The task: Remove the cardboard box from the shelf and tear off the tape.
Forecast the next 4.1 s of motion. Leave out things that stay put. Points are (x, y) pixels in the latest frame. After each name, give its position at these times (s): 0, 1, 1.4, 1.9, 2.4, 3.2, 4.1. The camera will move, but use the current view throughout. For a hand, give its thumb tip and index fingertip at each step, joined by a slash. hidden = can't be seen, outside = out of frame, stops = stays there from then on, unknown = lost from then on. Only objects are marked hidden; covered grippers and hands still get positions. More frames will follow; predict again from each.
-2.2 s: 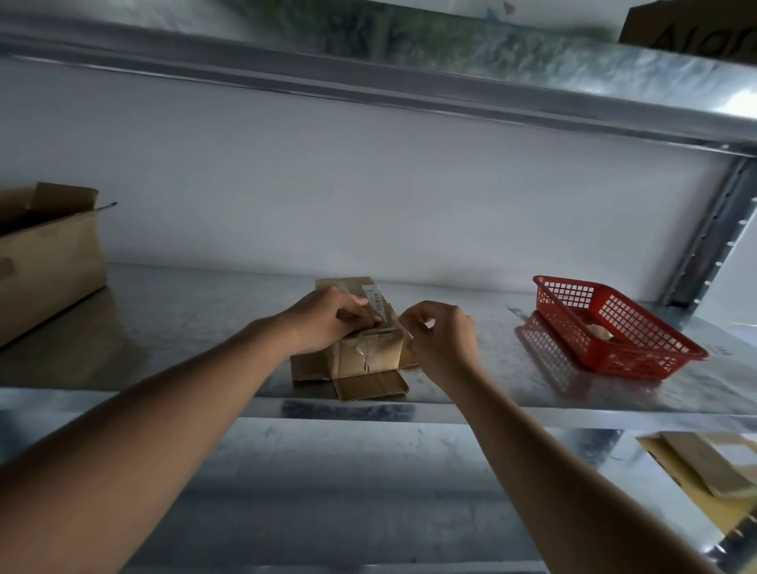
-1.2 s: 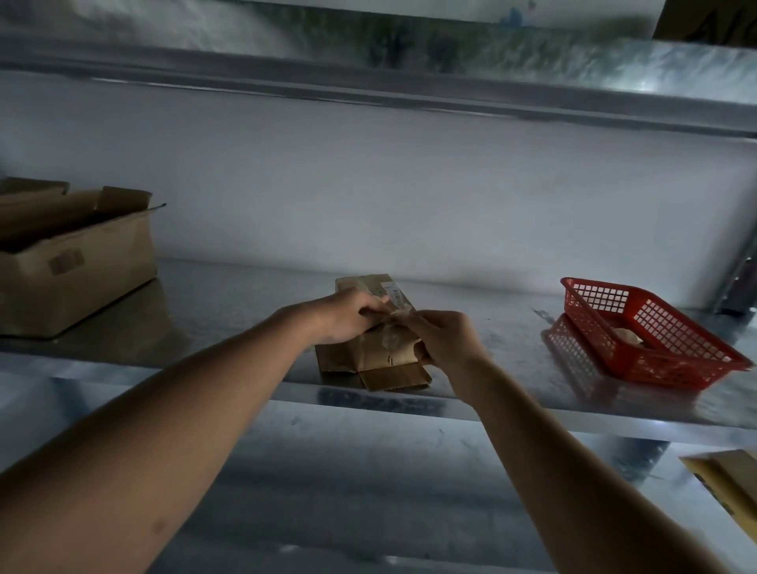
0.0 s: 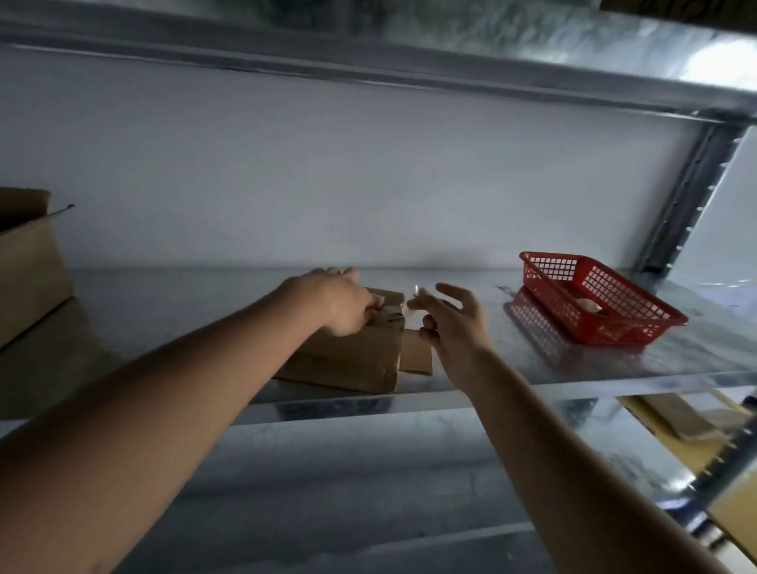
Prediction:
small brown cardboard box: (352, 344) (354, 330) (359, 331) (356, 329) (359, 322) (407, 317) (496, 318)
left hand: (374, 307)/(391, 300) (390, 297)/(386, 296) (396, 300)/(392, 287) (393, 298)/(391, 286) (390, 288)/(388, 283) (459, 312)/(441, 276) (548, 314)/(520, 286)
right hand: (420, 294)/(432, 286) (433, 310)/(425, 310) (423, 306)/(422, 298) (414, 321)/(410, 305) (430, 314)/(425, 313) (482, 273)/(481, 266) (608, 283)/(592, 275)

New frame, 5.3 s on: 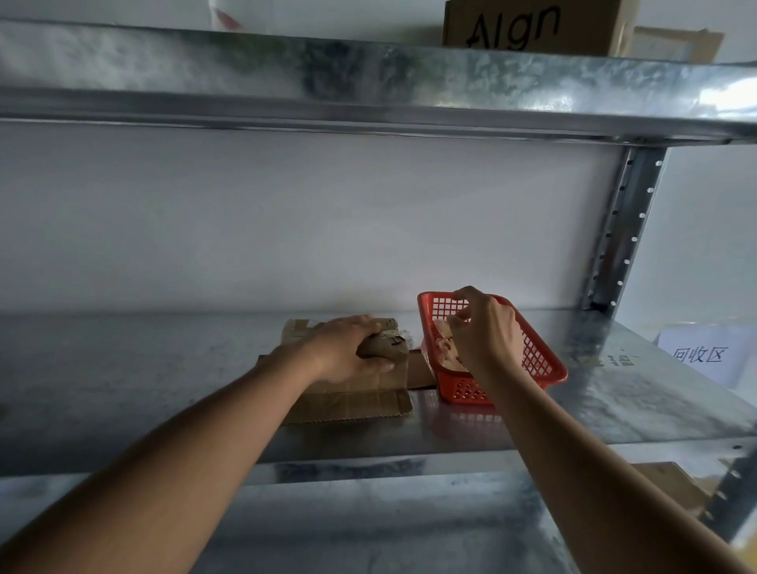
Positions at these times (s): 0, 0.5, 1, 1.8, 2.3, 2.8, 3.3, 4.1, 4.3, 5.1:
small brown cardboard box: (345, 372) (345, 370) (345, 371) (305, 388) (258, 395) (256, 392) (254, 399) (240, 404) (240, 404) (251, 403)
left hand: (393, 365)/(382, 328) (392, 365)/(380, 328) (394, 365)/(382, 327) (329, 339)/(339, 332) (264, 357)/(279, 348) (267, 349)/(282, 343) (261, 357)/(271, 357) (251, 379)/(285, 370) (251, 379)/(286, 372) (260, 375)/(295, 361)
right hand: (454, 312)/(459, 288) (455, 346)/(438, 343) (446, 346)/(442, 339) (370, 351)/(359, 342) (305, 341)/(296, 323) (262, 408)/(274, 367) (287, 414)/(278, 406) (287, 387)/(284, 389) (291, 383)/(281, 377) (264, 374)/(257, 369)

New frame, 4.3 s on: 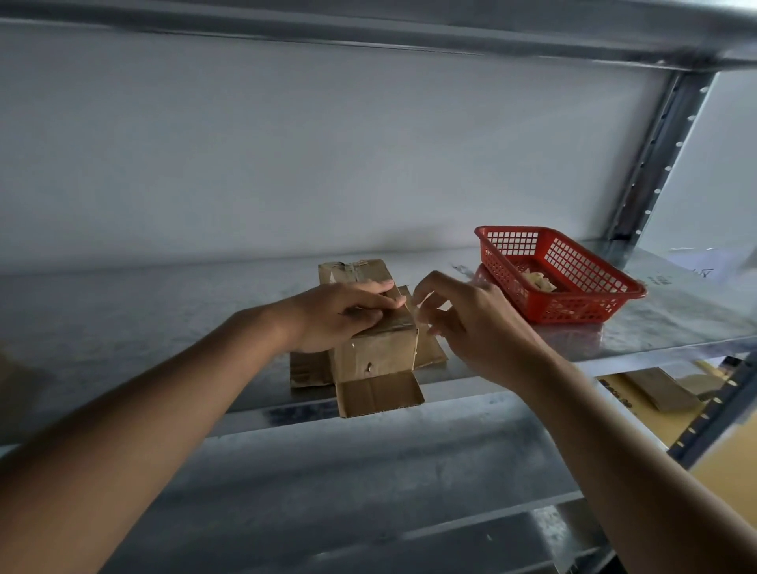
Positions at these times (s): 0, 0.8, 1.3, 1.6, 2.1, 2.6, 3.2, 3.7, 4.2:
small brown cardboard box: (369, 336) (372, 336) (369, 331) (367, 329) (364, 324) (359, 322) (358, 321) stops
right hand: (427, 311)/(417, 305) (409, 303)/(403, 298) (395, 310)/(410, 331) (391, 329)/(385, 313) (412, 292)/(399, 287) (381, 314)/(377, 299) (388, 319)/(374, 313) (393, 305)/(387, 282) (373, 324)/(372, 314)

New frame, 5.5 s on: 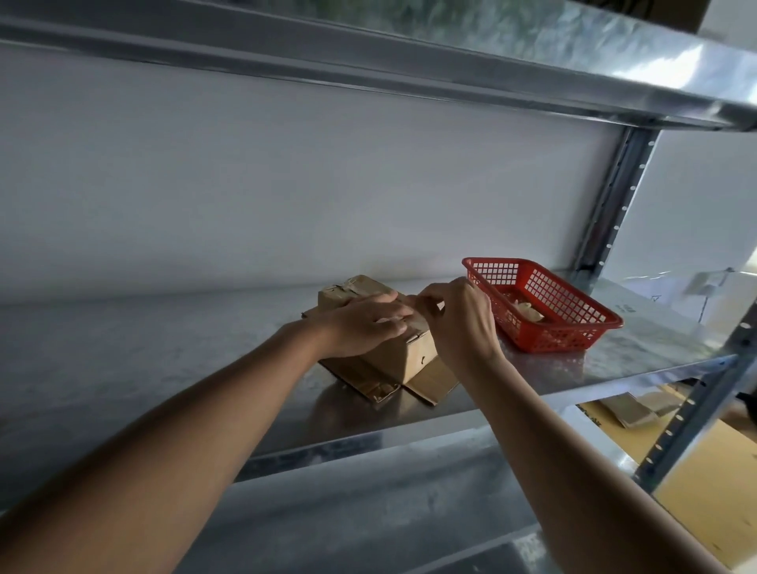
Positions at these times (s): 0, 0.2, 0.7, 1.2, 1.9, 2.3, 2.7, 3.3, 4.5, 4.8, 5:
small brown cardboard box: (381, 340) (403, 337) (449, 334) (450, 336) (450, 338) (448, 338) (449, 338) (452, 338) (424, 364) (411, 370) (409, 364)
left hand: (404, 320)/(417, 312) (425, 320)/(438, 306) (482, 303)/(474, 287) (482, 303)/(473, 295) (480, 302)/(473, 296) (480, 302)/(473, 297) (480, 302)/(474, 297) (487, 302)/(476, 300) (444, 317)/(430, 318) (440, 323)/(418, 307) (444, 329)/(425, 307)
right hand: (414, 297)/(417, 303) (446, 293)/(442, 277) (534, 284)/(523, 283) (526, 295)/(516, 291) (522, 308)/(524, 295) (524, 306)/(521, 297) (530, 298)/(529, 281) (537, 296)/(524, 286) (470, 323)/(460, 317) (458, 327)/(455, 323) (458, 332)/(454, 319)

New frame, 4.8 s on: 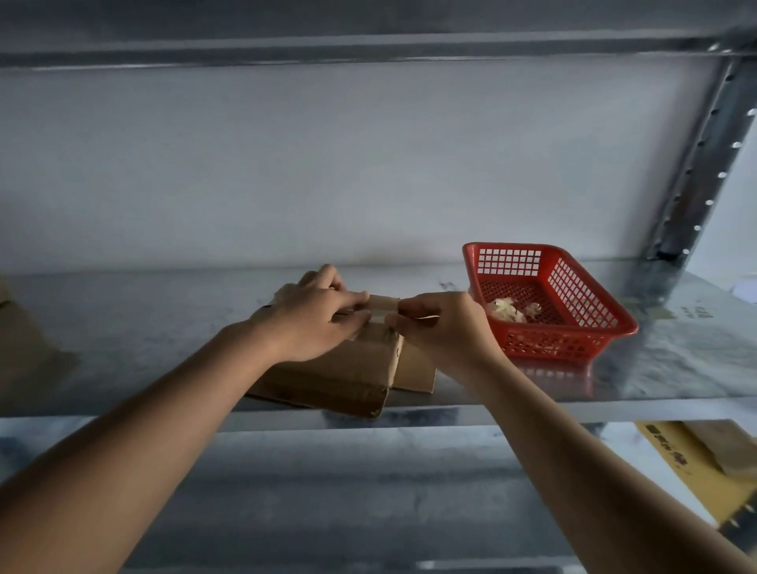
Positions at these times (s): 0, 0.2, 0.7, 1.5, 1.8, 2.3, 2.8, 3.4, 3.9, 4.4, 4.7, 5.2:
small brown cardboard box: (341, 356) (334, 350) (324, 349) (326, 347) (330, 348) (323, 347) (330, 346) (343, 340) (336, 334) (314, 339) (314, 342) (298, 345)
left hand: (369, 309)/(369, 292) (364, 315)/(373, 292) (365, 322)/(375, 288) (364, 320)/(374, 288) (363, 322)/(378, 292) (395, 336)/(374, 311) (391, 335)/(379, 298) (370, 338)/(387, 309) (339, 336)/(344, 290) (326, 330)/(304, 279) (337, 328)/(314, 287) (275, 336)/(313, 292)
right hand: (391, 315)/(395, 311) (393, 321)/(400, 307) (400, 340)/(398, 319) (409, 330)/(402, 322) (418, 318)/(407, 315) (403, 337)/(399, 325) (415, 322)/(409, 323) (389, 310)/(384, 311) (378, 297)/(378, 301) (364, 295)/(357, 307) (373, 282)/(374, 284) (432, 238)/(420, 240)

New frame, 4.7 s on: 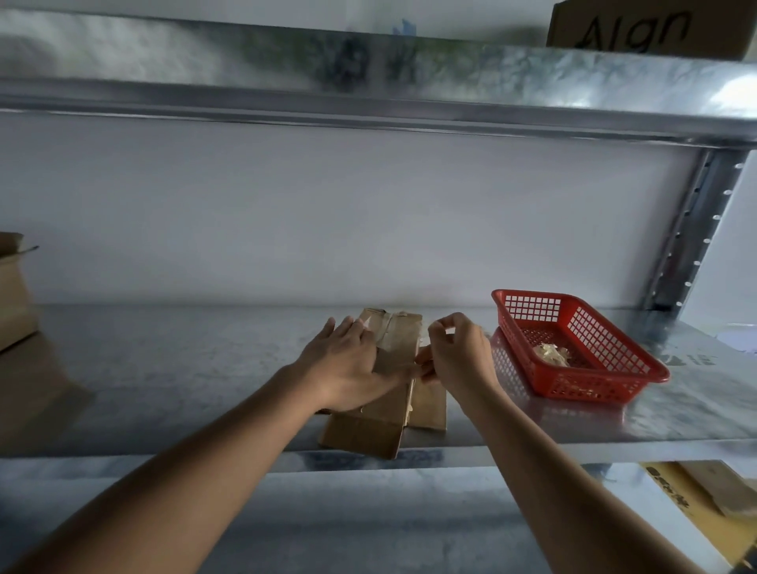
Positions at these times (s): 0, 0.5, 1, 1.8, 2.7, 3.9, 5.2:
small brown cardboard box: (382, 382) (363, 385) (368, 389) (364, 387) (364, 387) (357, 375) (407, 371)
strip of clear tape: hidden (439, 317) (403, 345) (385, 334) (425, 342) (415, 327) (476, 322)
left hand: (417, 369)/(371, 328) (344, 376)/(375, 334) (389, 365)/(389, 343) (386, 368)/(390, 348) (390, 359)/(387, 345) (398, 356)/(405, 335) (467, 357)/(454, 336)
right hand: (434, 325)/(433, 328) (489, 288)/(477, 289) (404, 348)/(407, 335) (390, 334)/(385, 327) (434, 322)/(437, 334) (425, 338)/(427, 329) (479, 328)/(471, 309)

